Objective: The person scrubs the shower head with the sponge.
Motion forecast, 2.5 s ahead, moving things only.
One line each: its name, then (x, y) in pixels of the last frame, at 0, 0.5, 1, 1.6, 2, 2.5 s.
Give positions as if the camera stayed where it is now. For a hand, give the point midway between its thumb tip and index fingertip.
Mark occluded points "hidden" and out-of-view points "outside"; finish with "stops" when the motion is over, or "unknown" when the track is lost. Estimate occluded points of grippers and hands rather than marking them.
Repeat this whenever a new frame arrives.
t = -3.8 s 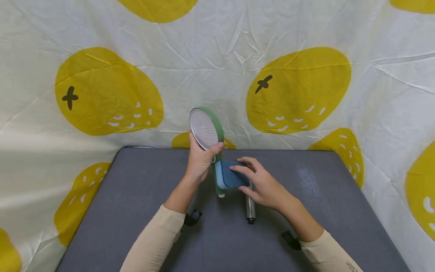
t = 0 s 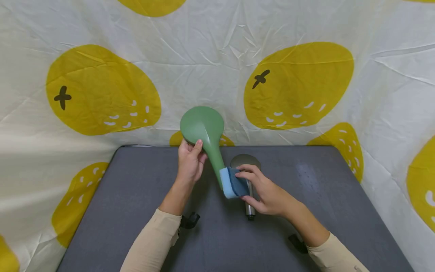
green shower head: (209, 141) (213, 139) (213, 141) (213, 142) (215, 146) (213, 152)
blue sponge: (234, 183) (231, 162) (230, 158) (228, 188) (233, 158) (248, 148)
left hand: (204, 136) (208, 135) (208, 135) (208, 135) (211, 140) (210, 145)
right hand: (243, 186) (241, 167) (239, 165) (236, 192) (239, 164) (255, 153)

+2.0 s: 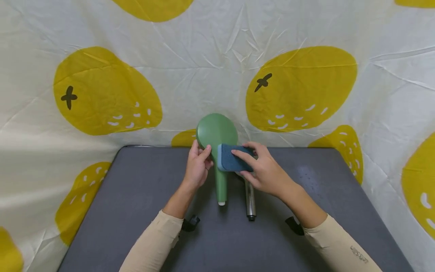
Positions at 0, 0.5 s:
blue sponge: (235, 159) (251, 148)
right hand: (241, 164) (258, 154)

